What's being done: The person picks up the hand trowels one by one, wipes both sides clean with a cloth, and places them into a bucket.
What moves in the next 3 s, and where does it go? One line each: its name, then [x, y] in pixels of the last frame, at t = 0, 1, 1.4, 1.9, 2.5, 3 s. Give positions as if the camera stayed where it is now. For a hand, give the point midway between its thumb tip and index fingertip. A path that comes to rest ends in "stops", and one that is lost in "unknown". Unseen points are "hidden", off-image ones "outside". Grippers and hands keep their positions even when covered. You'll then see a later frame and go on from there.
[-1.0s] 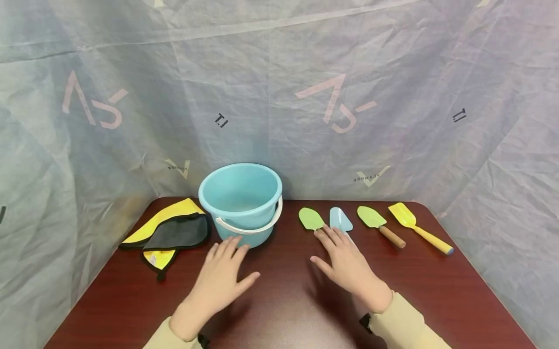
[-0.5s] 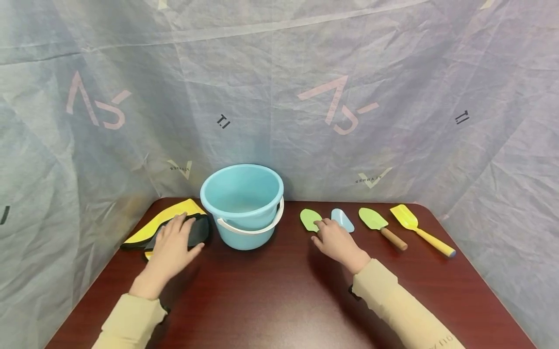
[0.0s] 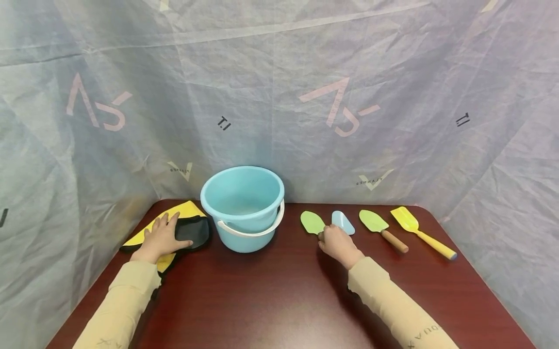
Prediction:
green trowel with wooden handle: [315, 226] [317, 225] [316, 224] [319, 221] [327, 212] [324, 212]
left hand: [184, 228] [169, 233] [168, 231] [164, 219] [155, 214] [150, 205]
right hand: [325, 244] [323, 243] [325, 243] [334, 235] [348, 228] [352, 231]

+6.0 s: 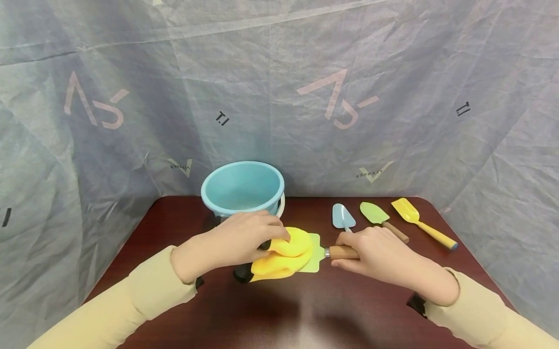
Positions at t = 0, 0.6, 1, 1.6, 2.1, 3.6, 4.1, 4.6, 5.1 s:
yellow and black cloth: [274, 256] [261, 259] [250, 257] [242, 232] [273, 228] [273, 257] [259, 256] [246, 257] [227, 259]
left hand: [279, 249] [263, 253] [250, 251] [243, 227] [271, 219] [285, 245] [268, 247] [252, 251] [231, 255]
right hand: [341, 260] [347, 263] [352, 266] [354, 261] [349, 256] [338, 257] [340, 257] [350, 262] [349, 263]

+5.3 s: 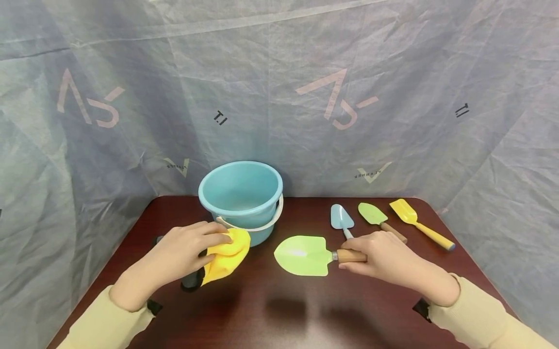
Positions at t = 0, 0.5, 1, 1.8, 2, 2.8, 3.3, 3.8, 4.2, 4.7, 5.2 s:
yellow and black cloth: [219, 258] [237, 238] [268, 238] [281, 257] [281, 258] [267, 259] [255, 256] [245, 254] [234, 255] [236, 259] hidden
green trowel with wooden handle: [314, 256] [312, 255] [309, 251] [313, 263] [314, 264] [309, 252] [311, 250] [314, 248] [316, 247] [320, 235] hidden
left hand: [223, 251] [241, 231] [272, 229] [291, 244] [292, 246] [275, 249] [264, 245] [252, 246] [239, 250] [238, 248] unknown
right hand: [347, 265] [343, 264] [340, 259] [333, 259] [332, 259] [336, 258] [342, 257] [349, 258] [354, 258] [355, 251] unknown

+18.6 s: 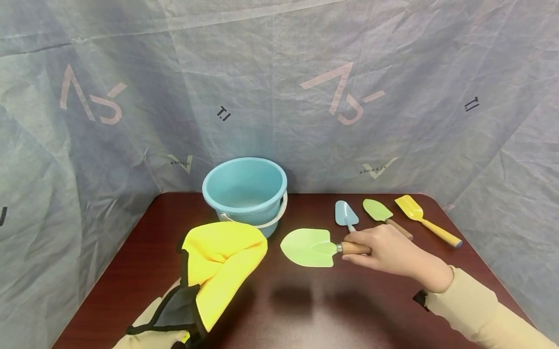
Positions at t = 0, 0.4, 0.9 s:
green trowel with wooden handle: [318, 248] [322, 241] [316, 212]
right hand: [350, 255] [356, 251] [349, 226]

